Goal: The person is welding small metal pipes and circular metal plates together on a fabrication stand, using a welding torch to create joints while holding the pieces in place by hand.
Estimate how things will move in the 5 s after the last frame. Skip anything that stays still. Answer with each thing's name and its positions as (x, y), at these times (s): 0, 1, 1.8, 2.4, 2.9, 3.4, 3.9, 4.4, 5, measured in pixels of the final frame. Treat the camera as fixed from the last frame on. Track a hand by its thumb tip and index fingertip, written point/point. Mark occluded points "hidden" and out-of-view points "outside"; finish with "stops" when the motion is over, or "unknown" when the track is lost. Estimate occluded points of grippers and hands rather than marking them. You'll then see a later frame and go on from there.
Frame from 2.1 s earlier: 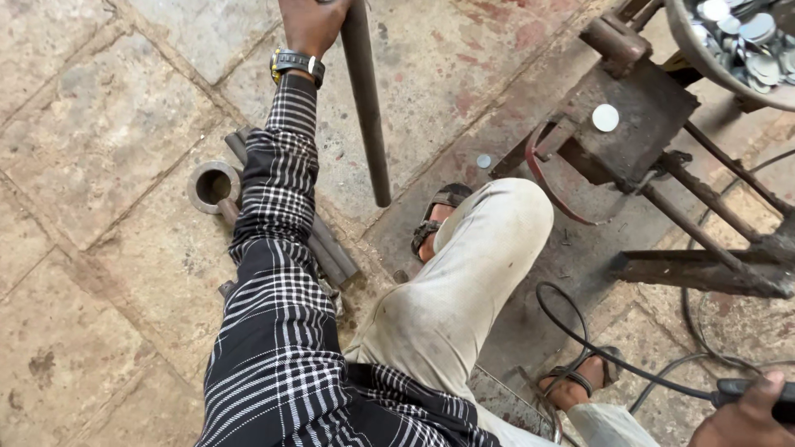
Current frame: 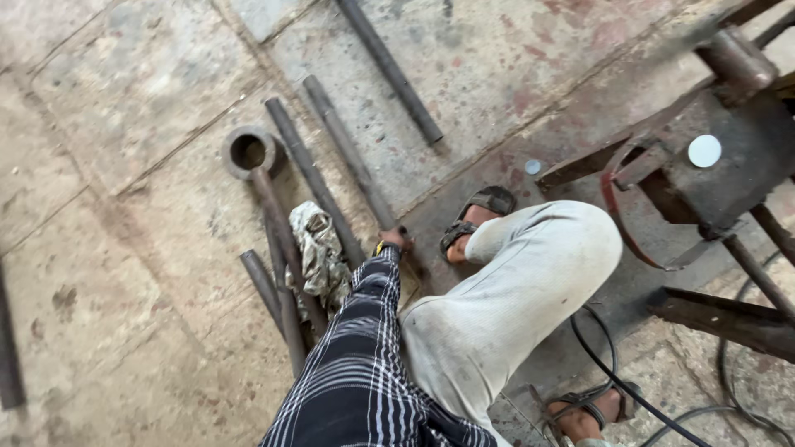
hollow steel pipe: (361, 174) (575, 83) (711, 255) (669, 188) (637, 160) (618, 138) (634, 125) (638, 117) (736, 170)
left hand: (421, 237)/(405, 225) (482, 170)/(486, 145) (530, 197)/(544, 194) (579, 40)/(563, 48) outside/(511, 22) (521, 3)/(519, 9) (530, 8)/(517, 23) (533, 8)/(498, 35) (658, 33)/(658, 28)
right hand: (756, 411)/(794, 432) outside outside outside outside (720, 433)/outside (731, 436)/outside (731, 438)/outside outside

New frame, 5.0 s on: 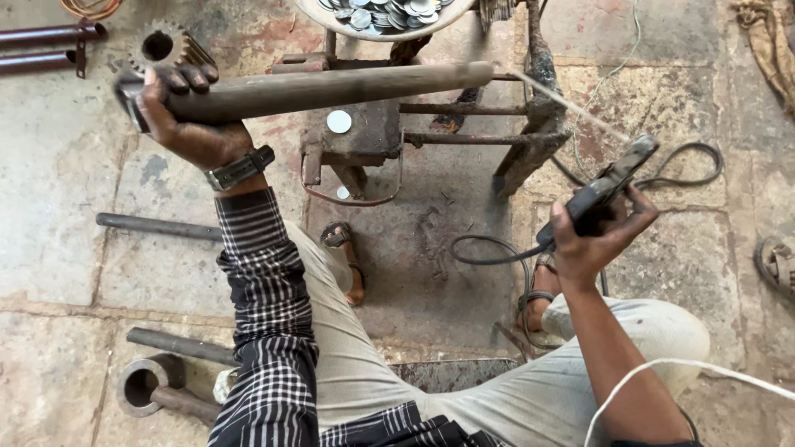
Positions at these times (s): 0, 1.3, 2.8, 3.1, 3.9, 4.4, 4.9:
hollow steel pipe: (317, 89) (435, 147) (445, 155) stops
welding electrode holder with rod: (599, 195) (718, 189) (665, 198) (660, 196) (660, 188) (644, 190) (637, 197)
small round metal disc: (339, 122) (339, 122) (339, 122) (339, 122) (339, 122) (355, 121) (368, 99)
left hand: (154, 87)/(158, 83) (424, 66)/(402, 63) (504, 248)/(490, 230) (509, 239)/(485, 219) (338, 93)/(336, 86) (363, 122)/(343, 107) (371, 101)/(352, 71)
right hand: (561, 207)/(625, 194) (674, 191)/(740, 195) (635, 201)/(705, 193) (631, 202)/(699, 193) (621, 199)/(682, 193) (605, 200)/(667, 196) (598, 210)/(661, 200)

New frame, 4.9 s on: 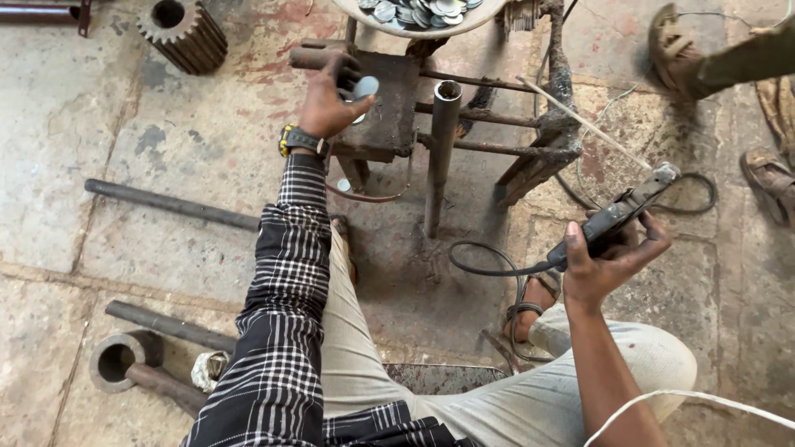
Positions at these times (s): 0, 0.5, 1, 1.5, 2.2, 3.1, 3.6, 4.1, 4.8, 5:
welding electrode holder with rod: (615, 216) (611, 213) (604, 213) (579, 215) (566, 210) (547, 205) (543, 214) (540, 211) (551, 208) (542, 204)
small round metal disc: (365, 88) (434, 86) (442, 87) (441, 85) (441, 86) (444, 87) (444, 85) (440, 84) stops
left hand: (371, 99)/(356, 67) (435, 99)/(428, 46) (440, 100)/(435, 55) (435, 100)/(427, 86) (433, 99)/(426, 90) (433, 98)/(428, 92) (425, 89)/(425, 81) (418, 79)/(421, 77) (421, 109)/(424, 100) (460, 225)/(460, 216)
right hand: (577, 224)/(637, 221) (575, 225)/(633, 219) (567, 224)/(632, 217) (542, 225)/(604, 212) (531, 226)/(594, 208) (510, 223)/(565, 203) (502, 232)/(569, 213) (498, 231)/(563, 207) (503, 228)/(571, 208) (497, 224)/(564, 203)

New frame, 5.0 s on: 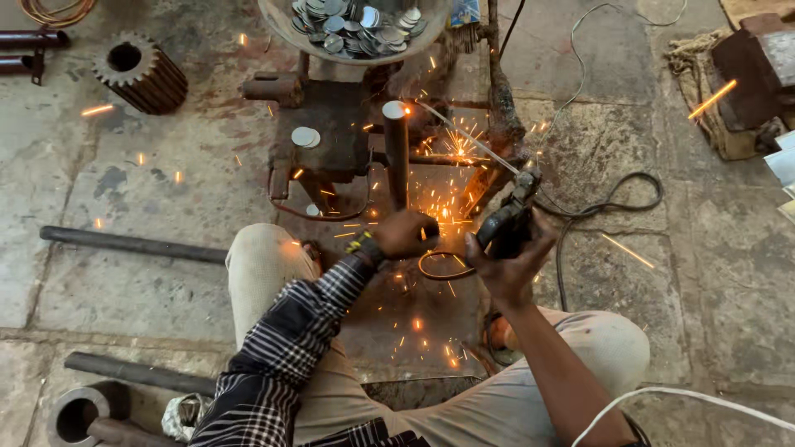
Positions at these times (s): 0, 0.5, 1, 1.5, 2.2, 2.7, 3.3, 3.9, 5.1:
hollow steel pipe: (397, 175) (399, 174) (403, 172) (400, 187) (397, 193) (397, 193) (397, 193) (397, 193) (402, 187)
welding electrode holder with rod: (507, 216) (516, 212) (517, 212) (504, 213) (475, 220) (473, 218) (472, 219) (471, 220) (554, 203)
left hand: (435, 242)/(435, 233) (412, 196)/(382, 176) (421, 180)/(399, 167) (416, 193)/(394, 180) (443, 231)/(475, 232) (443, 230)/(474, 233) (407, 205)/(437, 215) (289, 159)/(323, 159) (424, 205)/(405, 202)
right hand: (467, 238)/(527, 213) (479, 232)/(543, 207) (482, 232)/(542, 208) (468, 235)/(526, 211) (441, 241)/(488, 225) (440, 238)/(488, 219) (443, 236)/(482, 221) (439, 237)/(489, 212) (513, 210)/(575, 200)

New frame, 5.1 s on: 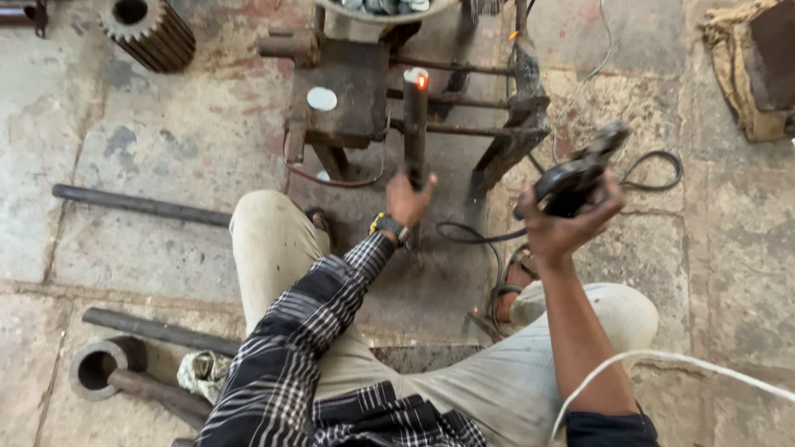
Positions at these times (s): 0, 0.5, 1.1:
hollow steel pipe: (414, 158) (413, 155) (343, 174)
welding electrode holder with rod: (574, 176) (619, 176) (615, 171)
small round metal disc: (415, 76) (410, 76) (314, 102)
left hand: (435, 177)/(416, 173) (427, 160)/(405, 143) (361, 201)/(351, 180)
right hand: (530, 183)/(598, 173) (575, 185)/(645, 185) (585, 170)/(666, 170)

